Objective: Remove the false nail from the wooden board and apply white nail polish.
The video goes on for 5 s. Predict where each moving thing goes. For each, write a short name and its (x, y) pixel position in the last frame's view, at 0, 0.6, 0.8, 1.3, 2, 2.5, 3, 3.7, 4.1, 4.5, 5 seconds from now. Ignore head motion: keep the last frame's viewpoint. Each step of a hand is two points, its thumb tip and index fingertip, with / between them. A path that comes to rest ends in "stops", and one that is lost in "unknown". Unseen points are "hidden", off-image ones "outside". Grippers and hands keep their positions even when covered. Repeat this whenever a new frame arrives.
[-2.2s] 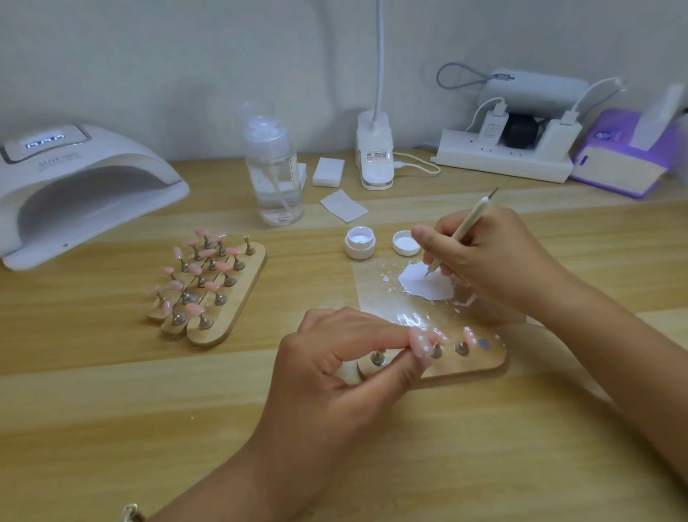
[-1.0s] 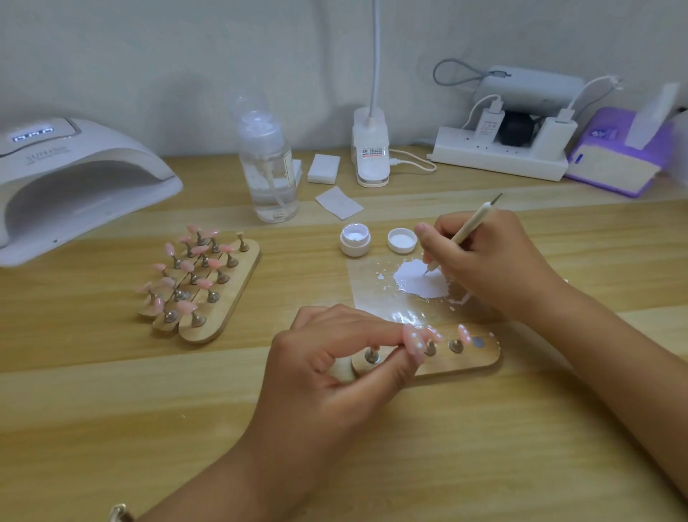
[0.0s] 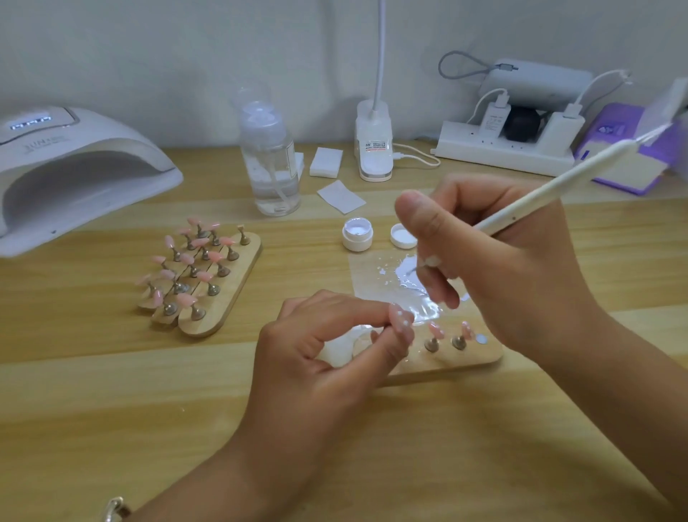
white dotting pen: (534, 200) (514, 218) (514, 218) (516, 219) (509, 222) (518, 213) (644, 137) (563, 220) (449, 285) (452, 281) (575, 262)
pink polka-dot false nail on stand: (401, 322) (403, 323) (403, 323) (402, 323) (402, 324) (401, 322) (397, 318) (382, 304) (380, 303) (382, 303) (483, 282)
left hand: (415, 326)/(411, 329) (412, 324)/(416, 328) (411, 324)/(418, 326) (411, 322)/(419, 325) (409, 324)/(416, 324) (414, 325)/(415, 324) (406, 317)/(408, 305) (405, 312)/(390, 303) (396, 303)/(335, 298) (392, 315)/(331, 305) (429, 350)/(394, 278)
right hand: (399, 196)/(437, 254) (389, 225)/(426, 287) (388, 225)/(421, 285) (387, 219)/(423, 284) (382, 228)/(422, 287) (393, 212)/(430, 275) (536, 72)/(556, 162) (434, 161)/(400, 208) (374, 339)/(350, 252) (361, 318)/(333, 249) (478, 296)/(464, 230)

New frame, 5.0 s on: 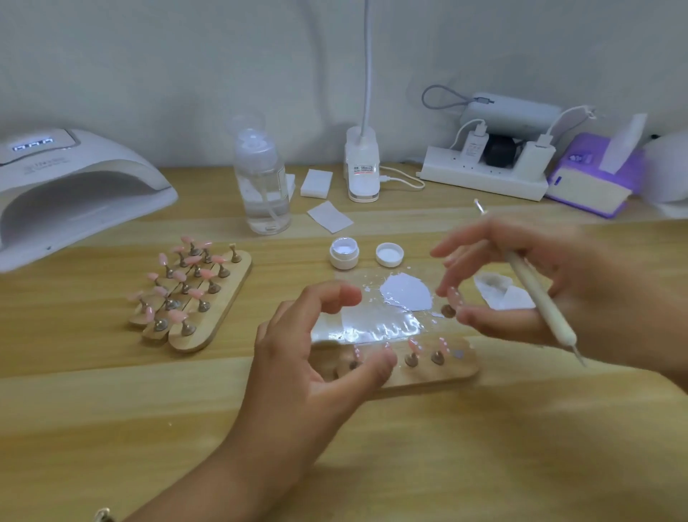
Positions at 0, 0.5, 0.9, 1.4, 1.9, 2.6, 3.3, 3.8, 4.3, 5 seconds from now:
white dotting pen: (531, 284) (527, 332) (509, 340) (487, 343) (480, 340) (465, 349) (466, 351) (492, 349) (509, 337) (543, 320)
pink polka-dot false nail on stand: (453, 301) (462, 343) (463, 344) (463, 344) (463, 344) (463, 344) (463, 344) (463, 344) (467, 347) (482, 360)
pink polka-dot false nail on stand: (442, 349) (442, 349) (442, 349) (443, 351) (445, 352) (445, 352) (445, 352) (448, 357) (455, 366) (455, 366)
pink polka-dot false nail on stand: (413, 351) (413, 351) (413, 351) (413, 351) (413, 351) (425, 356) (420, 353) (430, 366) stops
left hand: (405, 365)/(374, 297) (407, 386)/(377, 340) (409, 393)/(379, 354) (408, 394)/(381, 357) (409, 395)/(382, 357) (410, 396)/(384, 358) (411, 397)/(385, 359) (411, 396)/(385, 359) (412, 400)/(385, 363) (414, 406)/(389, 365)
right hand: (449, 314)/(435, 254) (461, 357)/(444, 306) (449, 371)/(433, 306) (434, 358)/(420, 318) (429, 368)/(413, 314) (413, 363)/(405, 322) (408, 372)/(405, 322) (431, 356)/(426, 321) (452, 363)/(450, 313) (487, 379)/(469, 279)

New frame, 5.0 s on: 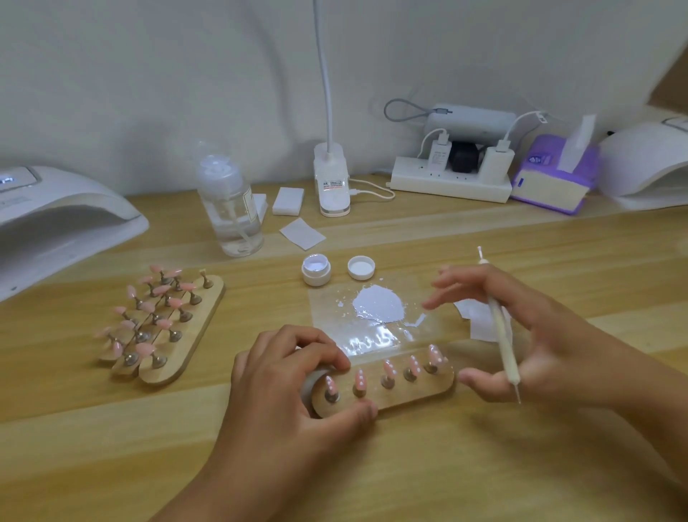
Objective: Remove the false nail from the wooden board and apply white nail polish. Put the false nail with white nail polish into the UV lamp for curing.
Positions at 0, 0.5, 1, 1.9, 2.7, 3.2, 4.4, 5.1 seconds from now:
white dotting pen: (500, 325) (521, 307) (503, 332) (497, 336) (495, 344) (495, 344) hidden hidden
wooden nail holder board: (384, 386) (394, 400) (394, 399) (394, 398) (393, 398) (391, 402) outside outside
left hand: (383, 421)/(360, 381) (393, 439)/(367, 394) (389, 438)/(367, 385) (393, 437)/(369, 390) (394, 440)/(372, 389) (403, 449)/(368, 402) (637, 279)/(570, 191) outside/(607, 295)
right hand: (455, 387)/(432, 289) (487, 287)/(484, 268) (498, 313)/(475, 298) (513, 313)/(489, 300) (523, 299)/(503, 290) (561, 271)/(535, 313) outside outside

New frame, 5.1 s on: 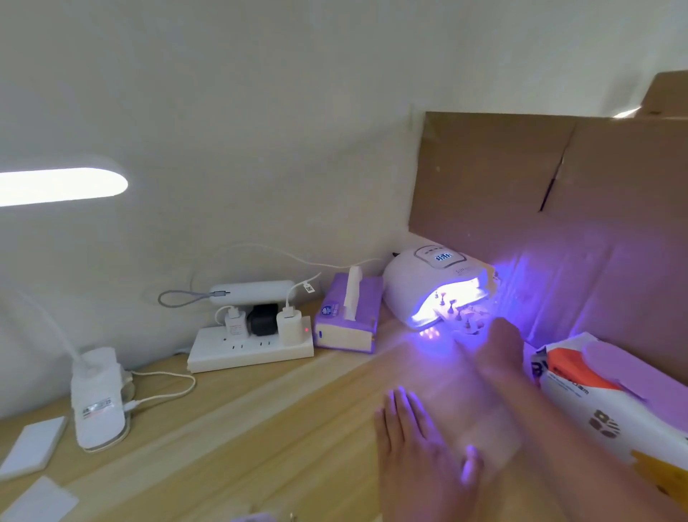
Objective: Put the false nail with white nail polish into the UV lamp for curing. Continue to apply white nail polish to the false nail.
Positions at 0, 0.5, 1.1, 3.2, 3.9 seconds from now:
wooden nail holder board: (462, 327) (452, 306) (440, 301) hidden hidden
left hand: (483, 493)/(414, 438) (474, 474)/(411, 434) (492, 499)/(419, 440) unknown
right hand: (456, 335)/(470, 334) (460, 311)/(456, 297) (444, 268)/(432, 248) unknown

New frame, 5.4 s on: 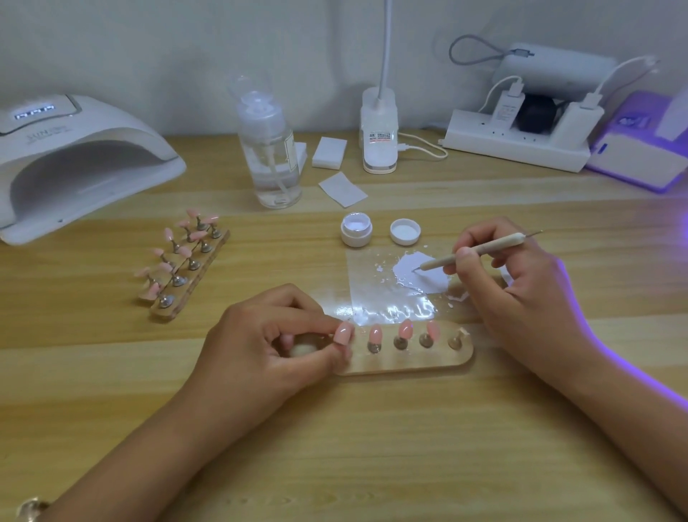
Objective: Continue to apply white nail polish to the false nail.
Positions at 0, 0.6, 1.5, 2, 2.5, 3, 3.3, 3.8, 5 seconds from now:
white dotting pen: (475, 252) (475, 255) (483, 256) (512, 259) (581, 394) (523, 401) (533, 401) (555, 374) (530, 373)
pink false nail on stand: (343, 335) (343, 335) (339, 322) (350, 312) (397, 348) (415, 357) (408, 352) (406, 356) (414, 348)
left hand: (355, 352)/(360, 336) (357, 351)/(356, 358) (346, 373)/(340, 368) (358, 370)/(353, 357) (402, 420)/(400, 404) (408, 413)/(406, 395) (408, 415)/(407, 398) (414, 418)/(410, 404) (417, 419)/(413, 412)
right hand: (461, 251)/(458, 260) (458, 256)/(456, 264) (469, 256)/(458, 261) (463, 253)/(467, 263) (446, 322)/(473, 369) (428, 337)/(449, 394) (423, 348)/(443, 385) (457, 327)/(460, 396) (430, 334)/(436, 394)

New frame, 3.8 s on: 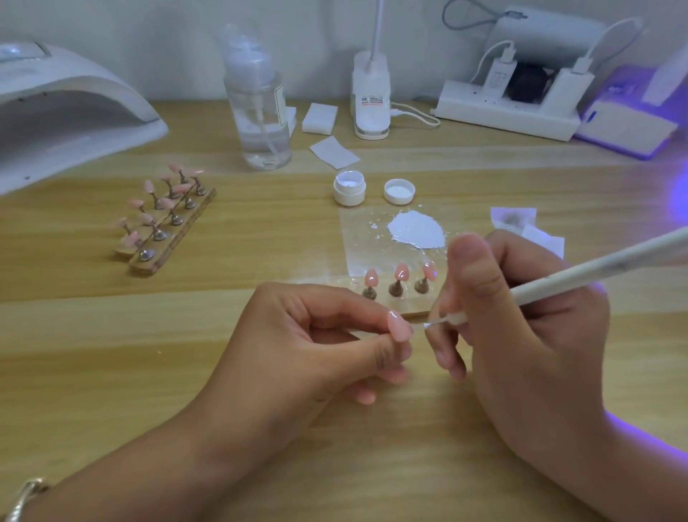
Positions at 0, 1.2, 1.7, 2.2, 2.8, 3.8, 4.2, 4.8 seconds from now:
white dotting pen: (570, 278) (541, 289) (537, 287) (537, 287) (545, 280) (542, 285) (542, 281) (563, 273)
right hand: (465, 240)/(466, 320) (434, 259)/(439, 327) (425, 259)/(437, 329) (427, 261)/(437, 326) (445, 246)/(443, 317) (428, 259)/(439, 325) (427, 258)/(438, 324) (451, 242)/(455, 315)

